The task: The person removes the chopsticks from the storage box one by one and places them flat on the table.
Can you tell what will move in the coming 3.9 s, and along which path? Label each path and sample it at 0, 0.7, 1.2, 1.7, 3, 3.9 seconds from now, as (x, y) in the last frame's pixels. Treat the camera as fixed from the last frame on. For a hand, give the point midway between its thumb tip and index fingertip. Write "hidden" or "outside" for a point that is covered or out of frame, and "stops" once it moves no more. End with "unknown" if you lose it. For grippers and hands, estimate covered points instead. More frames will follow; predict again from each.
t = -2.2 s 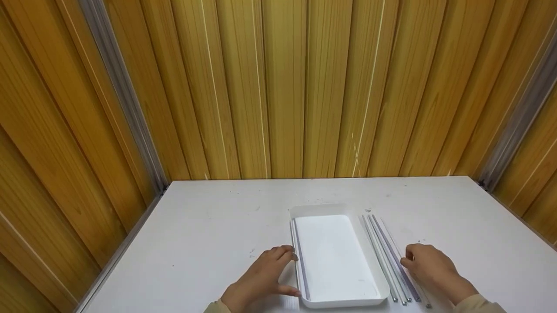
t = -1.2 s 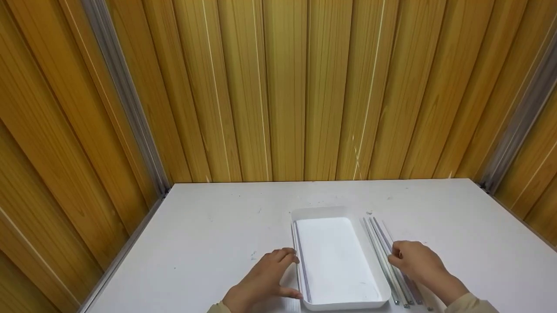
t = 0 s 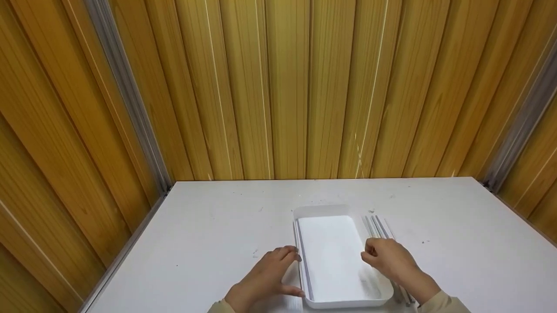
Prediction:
right hand: (369, 261) (356, 264) (347, 267) (339, 271) (316, 281) (313, 280)

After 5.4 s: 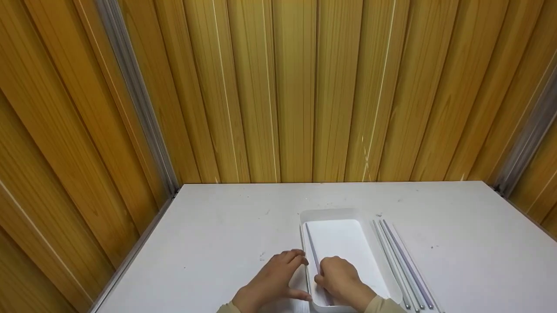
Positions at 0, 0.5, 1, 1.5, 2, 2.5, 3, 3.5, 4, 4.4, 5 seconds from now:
purple chopstick: (318, 263) (323, 262) (327, 262) (332, 262) (338, 262) (343, 260) (347, 261) (351, 261) (359, 261) (362, 260) (371, 256)
right hand: (327, 283) (333, 281) (338, 281) (341, 280) (348, 280) (355, 279) (357, 279) (360, 277) (368, 277) (372, 278) (379, 274)

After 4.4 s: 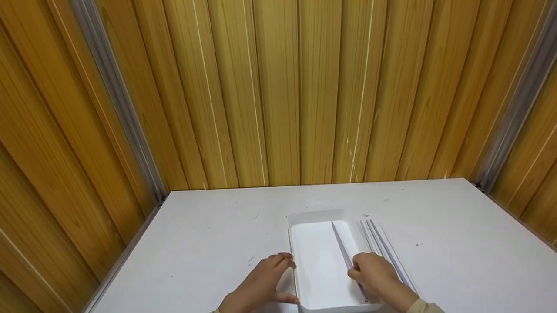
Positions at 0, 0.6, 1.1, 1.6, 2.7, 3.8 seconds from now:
purple chopstick: (349, 261) (357, 257) (366, 253) (371, 250) (396, 258) (409, 263)
right hand: (359, 278) (366, 273) (378, 271) (384, 270) (410, 277) (425, 281)

